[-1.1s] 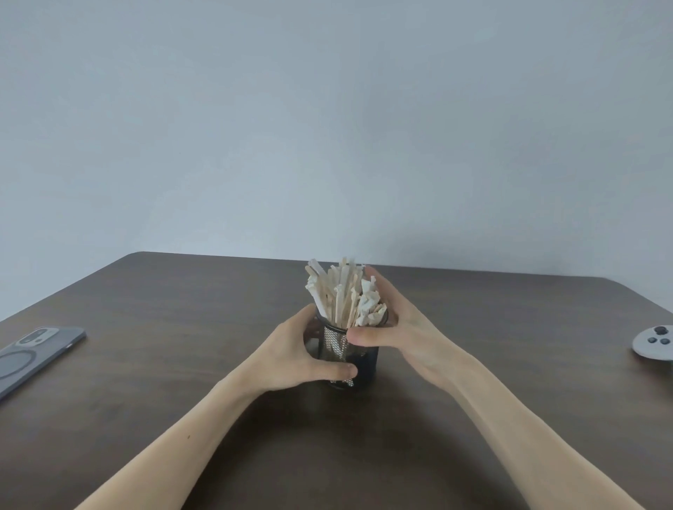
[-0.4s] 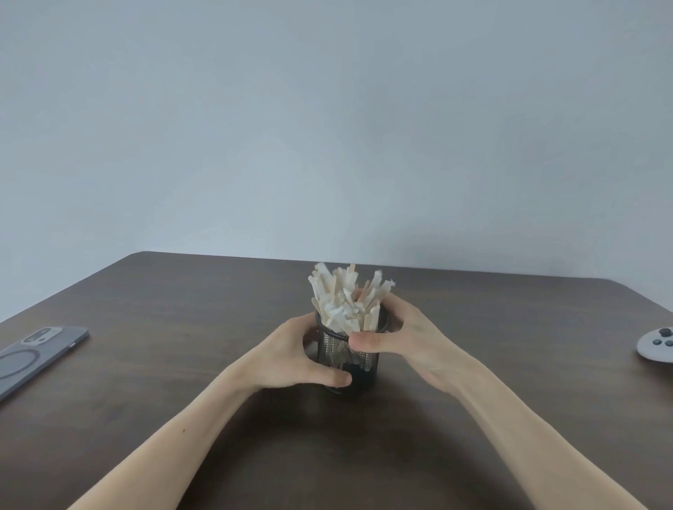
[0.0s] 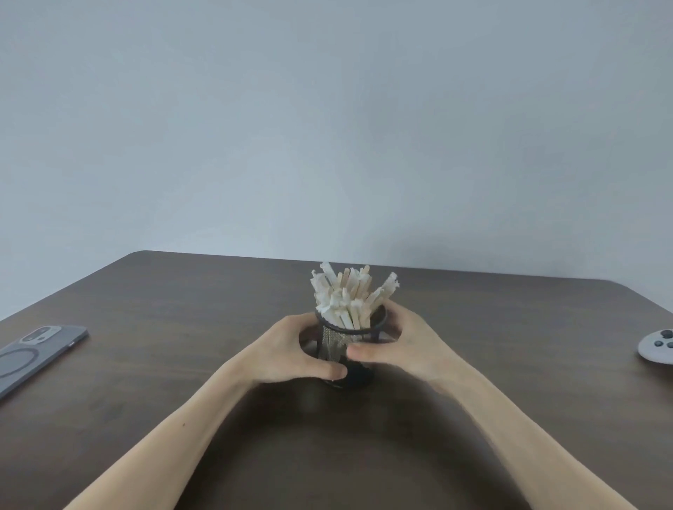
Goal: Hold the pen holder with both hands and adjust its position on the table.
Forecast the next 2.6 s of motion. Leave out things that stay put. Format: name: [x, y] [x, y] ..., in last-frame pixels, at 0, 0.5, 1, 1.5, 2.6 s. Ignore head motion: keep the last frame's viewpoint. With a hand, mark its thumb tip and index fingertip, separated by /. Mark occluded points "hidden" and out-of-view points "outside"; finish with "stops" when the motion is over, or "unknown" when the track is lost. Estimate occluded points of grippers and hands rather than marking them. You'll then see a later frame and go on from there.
black mesh pen holder with wrapped sticks: [349, 343] [350, 343] [352, 344] [358, 344] [451, 286]
left hand: [339, 371]/[345, 336] [342, 377]/[342, 349] [346, 378]/[342, 354] [352, 377]/[355, 335] [462, 309]/[442, 292]
right hand: [347, 357]/[348, 311] [345, 370]/[347, 325] [348, 369]/[353, 326] [355, 371]/[367, 324] [456, 302]/[454, 287]

